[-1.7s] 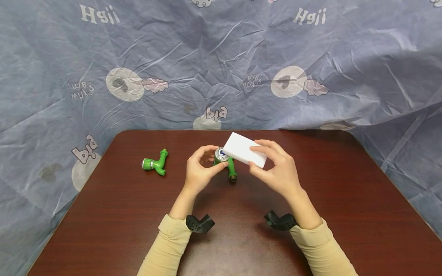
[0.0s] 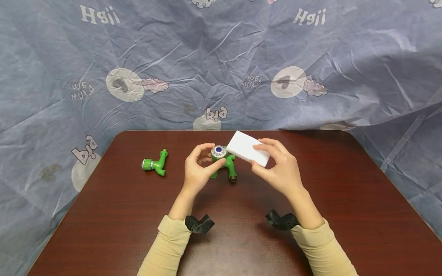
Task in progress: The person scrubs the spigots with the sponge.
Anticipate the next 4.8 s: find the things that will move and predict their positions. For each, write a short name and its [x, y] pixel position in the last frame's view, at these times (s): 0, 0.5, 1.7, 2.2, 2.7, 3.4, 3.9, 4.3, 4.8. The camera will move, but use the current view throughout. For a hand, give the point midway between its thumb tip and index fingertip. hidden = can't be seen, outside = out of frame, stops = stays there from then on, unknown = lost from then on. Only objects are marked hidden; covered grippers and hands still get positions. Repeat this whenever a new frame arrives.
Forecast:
green spigot with chrome cap: [219, 156] [221, 157] [229, 159] [231, 158] [224, 156] [227, 160] stops

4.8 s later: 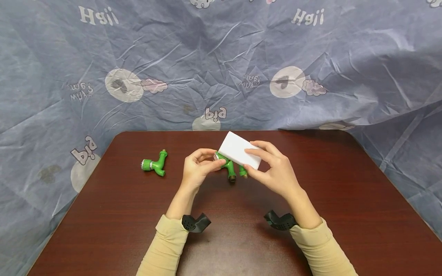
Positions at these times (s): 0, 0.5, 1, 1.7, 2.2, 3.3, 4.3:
green spigot with chrome cap: [229, 159] [230, 159] [230, 161] [227, 157] [226, 156] [224, 151] [222, 149]
left hand: [225, 158] [225, 158] [227, 161] [222, 155] [221, 153] [217, 151] [215, 151]

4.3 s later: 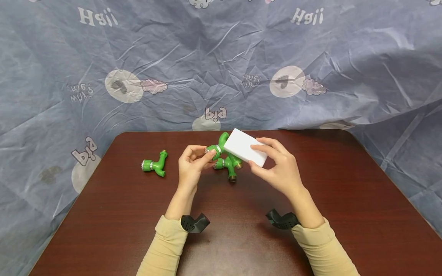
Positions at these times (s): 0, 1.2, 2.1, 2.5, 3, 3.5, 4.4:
white rectangular sponge: [245, 148] [239, 149] [251, 140] stops
green spigot with chrome cap: [222, 150] [225, 157] [213, 147] [203, 147] [198, 154] [199, 159] [199, 167]
left hand: [215, 151] [219, 152] [208, 150] [200, 149] [196, 155] [196, 158] [195, 162]
right hand: [256, 157] [250, 158] [262, 149] stops

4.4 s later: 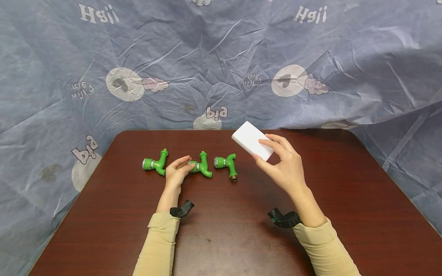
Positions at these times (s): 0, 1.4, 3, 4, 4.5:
green spigot with chrome cap: [156, 163] [156, 163] [162, 163] [182, 157] [204, 155]
left hand: [196, 161] [151, 154] [157, 162] [175, 160] [197, 157]

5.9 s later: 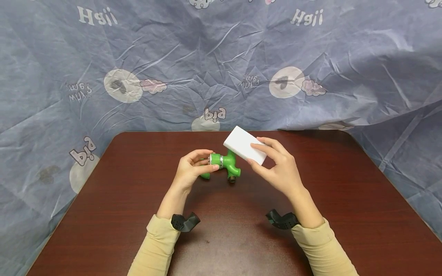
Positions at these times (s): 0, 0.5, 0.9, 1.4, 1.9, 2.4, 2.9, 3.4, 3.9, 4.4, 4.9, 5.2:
white rectangular sponge: [245, 146] [240, 151] [235, 156] [237, 154] [238, 151] [243, 147] [245, 145] [242, 152] [243, 148] [243, 149] [241, 150] [240, 151]
green spigot with chrome cap: [227, 160] [230, 163] [226, 156] [225, 156] [225, 159] [231, 160] [232, 161] [221, 152] [221, 153] [221, 153] [221, 158] [220, 159]
left hand: [219, 160] [224, 161] [220, 158] [219, 157] [219, 157] [225, 160] [225, 160] [216, 154] stops
right hand: [255, 156] [251, 159] [248, 163] [250, 161] [250, 160] [254, 155] [257, 153] [254, 158] [254, 157] [255, 157] [252, 159] [250, 160]

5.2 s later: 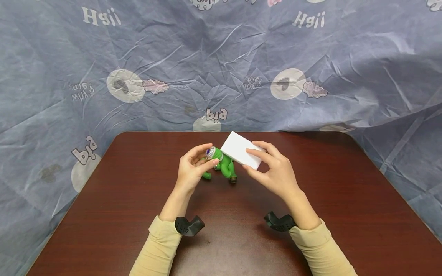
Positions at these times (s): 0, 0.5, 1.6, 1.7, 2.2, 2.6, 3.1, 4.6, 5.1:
green spigot with chrome cap: [222, 159] [223, 162] [227, 163] [226, 163] [223, 157] [221, 156] [217, 152] [218, 163] [221, 165]
left hand: [220, 154] [224, 156] [227, 158] [227, 158] [222, 153] [220, 152] [216, 151] [224, 154] [228, 158]

